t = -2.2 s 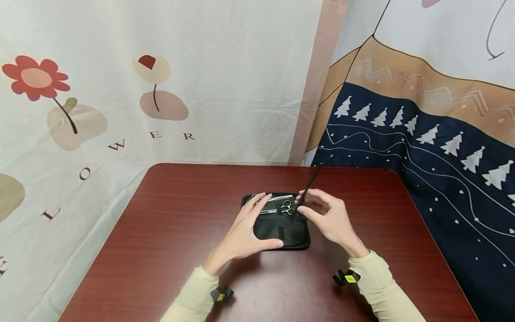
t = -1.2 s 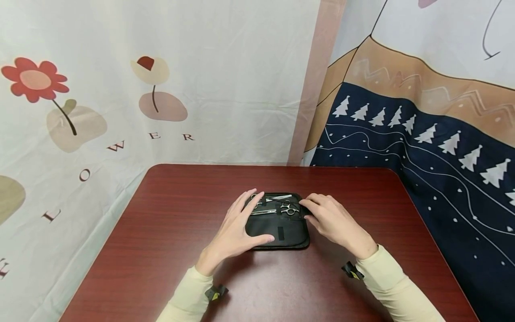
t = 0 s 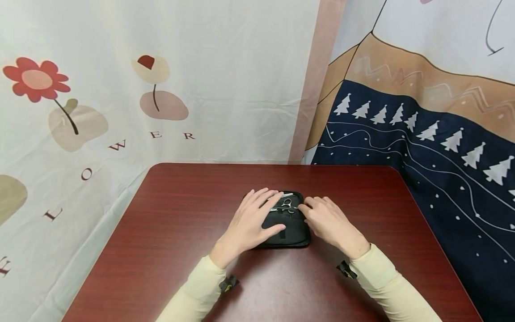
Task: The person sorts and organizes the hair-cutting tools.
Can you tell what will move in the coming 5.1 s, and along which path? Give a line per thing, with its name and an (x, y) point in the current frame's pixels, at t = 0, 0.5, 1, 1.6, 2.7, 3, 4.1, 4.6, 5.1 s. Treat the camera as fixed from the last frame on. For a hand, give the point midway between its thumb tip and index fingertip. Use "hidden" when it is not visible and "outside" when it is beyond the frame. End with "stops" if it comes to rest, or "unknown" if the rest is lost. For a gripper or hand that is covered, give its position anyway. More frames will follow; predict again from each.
black tail comb: (295, 215) (291, 216) (287, 216) (286, 217) (273, 217) (264, 217) (247, 224) (243, 227) (243, 229)
left hand: (276, 211) (277, 215) (274, 216) (265, 220) (257, 218) (248, 219) (220, 226) (216, 229) (220, 230)
right hand: (296, 214) (293, 216) (292, 219) (292, 221) (276, 220) (280, 218) (292, 227) (293, 233) (293, 235)

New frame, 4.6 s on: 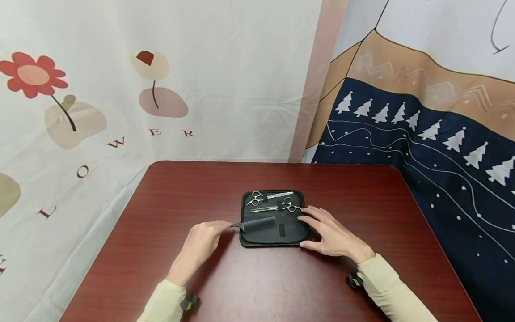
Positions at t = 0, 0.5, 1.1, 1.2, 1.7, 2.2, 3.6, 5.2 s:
black tail comb: (243, 225) (243, 228) (244, 231) (244, 232) (246, 233) (251, 230) (270, 230) (275, 231)
left hand: (216, 228) (219, 229) (221, 234) (221, 235) (225, 235) (228, 229) (249, 229) (246, 206)

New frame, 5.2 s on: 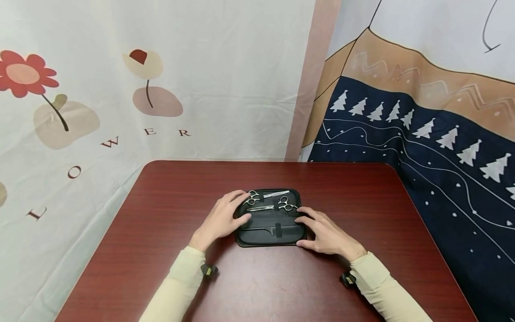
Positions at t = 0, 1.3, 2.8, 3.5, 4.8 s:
black zippered scissor case: (270, 218) (270, 218) (271, 218) (270, 222) (272, 230)
left hand: (242, 205) (237, 199) (233, 194) (230, 205) (230, 236)

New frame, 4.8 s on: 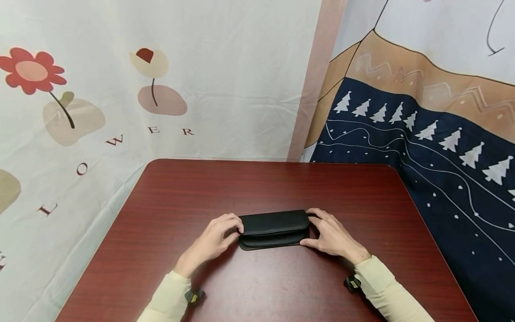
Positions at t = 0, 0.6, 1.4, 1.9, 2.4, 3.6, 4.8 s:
left hand: (233, 235) (235, 243) (244, 233) (251, 230) stops
right hand: (298, 232) (297, 232) (297, 232) (297, 232) (297, 232) (305, 218) (301, 216)

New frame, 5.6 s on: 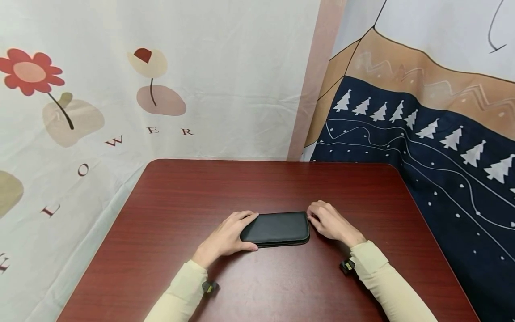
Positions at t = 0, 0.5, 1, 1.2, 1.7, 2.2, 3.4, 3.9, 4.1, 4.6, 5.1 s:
right hand: (303, 219) (303, 221) (303, 222) (304, 220) (310, 227) (311, 236) (297, 253) (287, 255) (284, 256) (277, 256) (275, 258)

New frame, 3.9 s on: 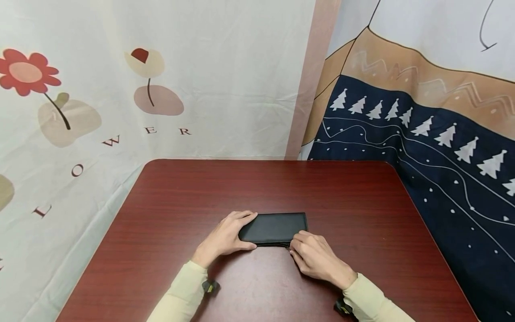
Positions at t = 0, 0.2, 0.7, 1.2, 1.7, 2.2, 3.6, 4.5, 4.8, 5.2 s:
left hand: (249, 230) (249, 230) (248, 231) (249, 231) (248, 230) (249, 230) (249, 230) (249, 225) (257, 229) (267, 239)
right hand: (286, 253) (282, 254) (275, 254) (273, 256) (269, 256) (273, 239) unknown

